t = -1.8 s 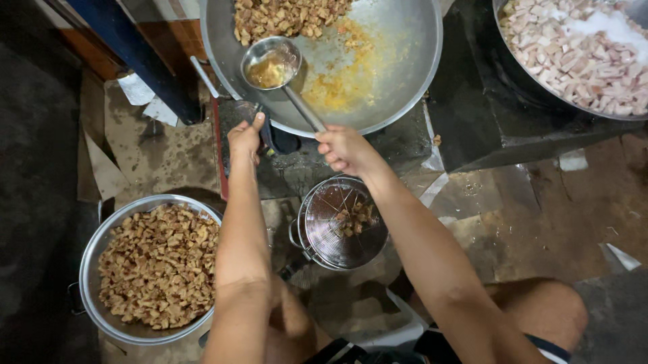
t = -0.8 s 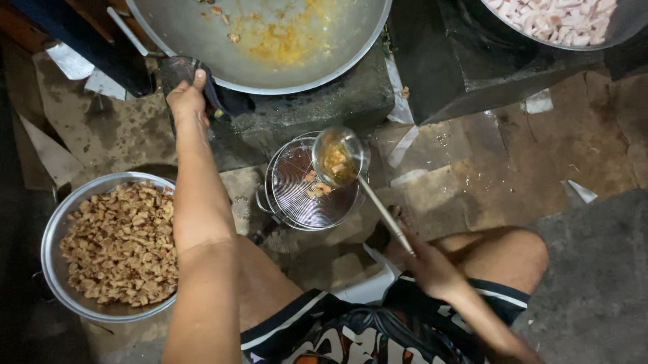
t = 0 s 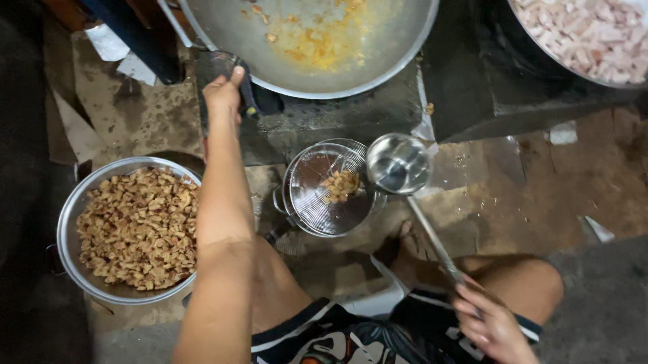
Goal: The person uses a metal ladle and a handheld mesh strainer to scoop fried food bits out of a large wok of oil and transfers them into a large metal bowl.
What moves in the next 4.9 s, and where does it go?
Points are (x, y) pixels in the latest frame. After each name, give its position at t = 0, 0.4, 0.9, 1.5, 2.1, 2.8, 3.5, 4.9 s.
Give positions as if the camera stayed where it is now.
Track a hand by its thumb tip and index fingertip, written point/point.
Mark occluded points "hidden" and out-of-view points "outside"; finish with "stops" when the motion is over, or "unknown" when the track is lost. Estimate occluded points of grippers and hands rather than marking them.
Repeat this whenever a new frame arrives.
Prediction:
long-handled metal ladle: (407, 190) (328, 32) (263, 1) outside (329, 34) (320, 49) (309, 51) (399, 179)
left hand: (240, 68)/(240, 73) (246, 61)/(248, 65) (248, 64)/(251, 66) (245, 63)/(249, 69) (246, 65)/(249, 70) (245, 63)/(249, 68) (242, 63)/(241, 68) (239, 65)/(237, 67)
right hand: (464, 290)/(453, 272) (391, 150)/(397, 120) (299, 83)/(304, 46) (292, 67)/(296, 54) (397, 90)/(388, 62) (351, 105)/(354, 105) (394, 128)/(375, 127) (455, 281)/(441, 270)

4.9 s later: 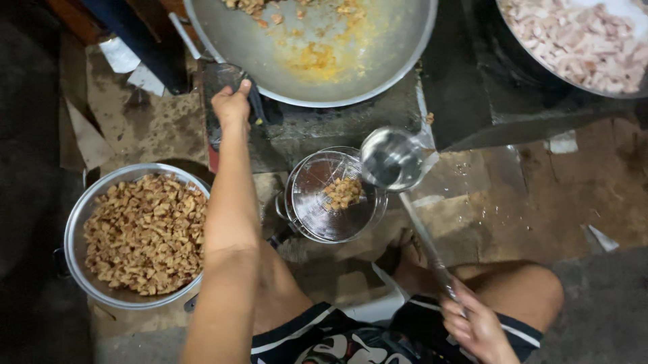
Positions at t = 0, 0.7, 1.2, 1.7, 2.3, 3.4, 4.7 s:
long-handled metal ladle: (401, 188) (354, 13) (281, 41) (355, 99) (370, 180) (372, 19) (369, 150)
right hand: (459, 289)/(445, 278) (364, 83)/(370, 74) (322, 80)/(320, 86) (440, 203)/(424, 190) (411, 263)/(414, 233) (391, 79)/(396, 69) (450, 253)/(438, 234)

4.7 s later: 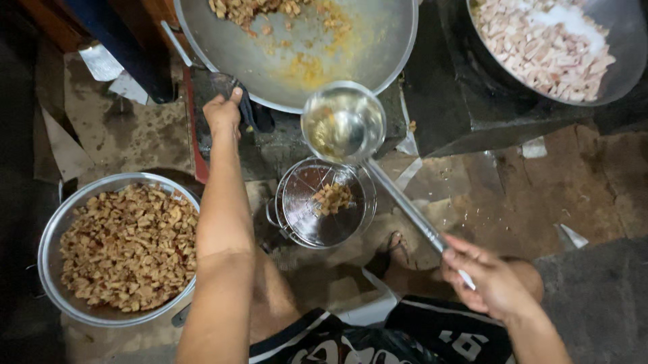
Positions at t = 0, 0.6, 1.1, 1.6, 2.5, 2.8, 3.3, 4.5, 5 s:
long-handled metal ladle: (364, 158) (357, 197) (380, 194) (378, 6) (366, 25) (366, 33) (368, 49) (341, 1) (357, 11)
dark cloth pot holder: (242, 99) (238, 105) (240, 103) (244, 101) (245, 109) (220, 83) (246, 116) (254, 99) (255, 103)
left hand: (240, 90)/(239, 94) (236, 94)/(236, 94) (236, 93)/(236, 98) (242, 91)/(241, 95) (244, 93)/(242, 99) (216, 69)/(213, 82) (244, 108)/(233, 123) (253, 91)/(248, 96) (252, 93)/(245, 98)
right hand: (449, 254)/(434, 236) (412, 277)/(409, 246) (452, 282)/(442, 268) (400, 71)/(407, 45) (384, 79)/(390, 56) (393, 101)/(397, 92) (393, 105)/(396, 75) (370, 63)/(368, 39) (389, 76)/(391, 47)

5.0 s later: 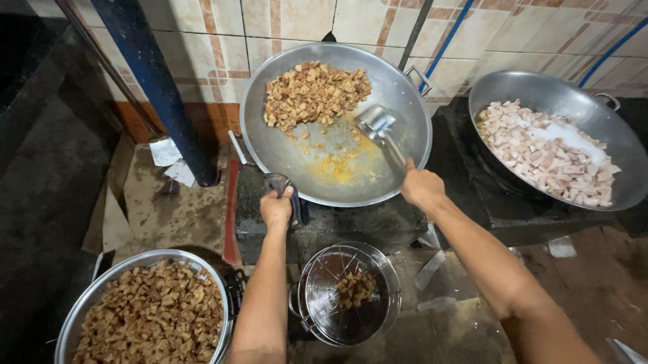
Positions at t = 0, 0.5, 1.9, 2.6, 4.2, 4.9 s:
long-handled metal ladle: (383, 132) (339, 172) (382, 286) (411, 262) hidden (371, 263)
dark cloth pot holder: (292, 196) (292, 197) (285, 198) (279, 196) (260, 216) (273, 262)
left hand: (291, 188)/(284, 192) (292, 191)/(288, 194) (286, 191)/(280, 198) (276, 189)/(277, 192) (234, 218)/(237, 220) (255, 259)/(256, 269)
right hand: (411, 181)/(412, 158) (362, 210)/(360, 203) outside/(434, 352) outside (223, 298)/(220, 293) (418, 338)/(414, 316)

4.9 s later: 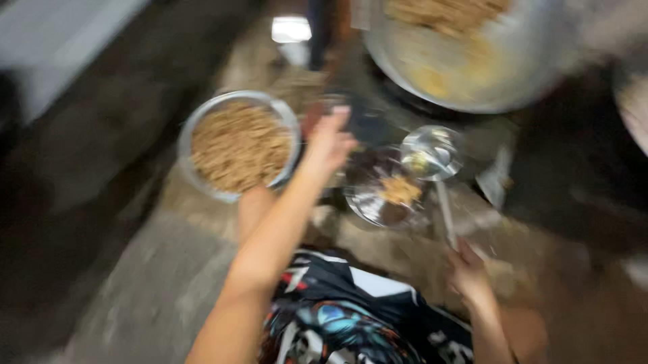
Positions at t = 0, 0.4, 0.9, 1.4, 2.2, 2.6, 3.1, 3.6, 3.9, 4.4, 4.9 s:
long-handled metal ladle: (437, 176) (441, 188) (465, 195) (485, 48) (414, 28) (417, 34) (467, 125) (440, 180) (452, 183) (489, 56) (439, 52)
dark cloth pot holder: (356, 119) (354, 136) (350, 134) (348, 133) (345, 138) (339, 134) (344, 148) (351, 141) (349, 135) (340, 131) (334, 123)
left hand: (343, 110)/(341, 119) (343, 128)/(345, 133) (335, 134)/(338, 139) (337, 134)/(339, 138) (333, 138)/(336, 140) (330, 136)/(332, 137) (333, 148)/(335, 148) (342, 143)/(343, 147) (340, 138)/(341, 142) (332, 133)/(334, 137) (326, 126)/(328, 128)
right hand: (448, 253)/(454, 239) (444, 271)/(459, 248) (483, 288)/(476, 280) (479, 101)/(483, 100) (420, 74)/(421, 71) (437, 85)/(435, 82) (481, 221)/(484, 201) (450, 271)/(462, 251) (465, 268)/(462, 258) (496, 118)/(495, 127) (445, 93)/(445, 105)

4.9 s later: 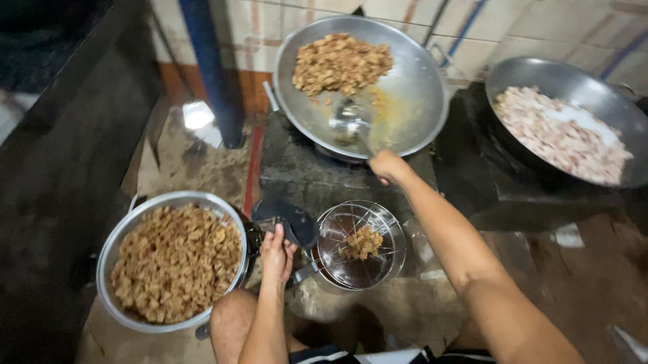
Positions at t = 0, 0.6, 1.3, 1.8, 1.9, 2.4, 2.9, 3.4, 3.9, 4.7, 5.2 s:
long-handled metal ladle: (356, 131) (399, 159) (396, 230) (413, 198) (404, 159) (387, 132) (353, 124) (392, 213) (396, 222) (388, 119) (339, 127)
right hand: (374, 163)/(378, 172) (453, 237)/(444, 222) (434, 313)/(439, 286) (477, 278)/(472, 291) (469, 236)/(458, 238) (395, 169)/(397, 176) (395, 167)/(392, 165) (440, 291)/(437, 265) (432, 305)/(436, 277) (410, 160)/(409, 157) (369, 156)/(369, 155)

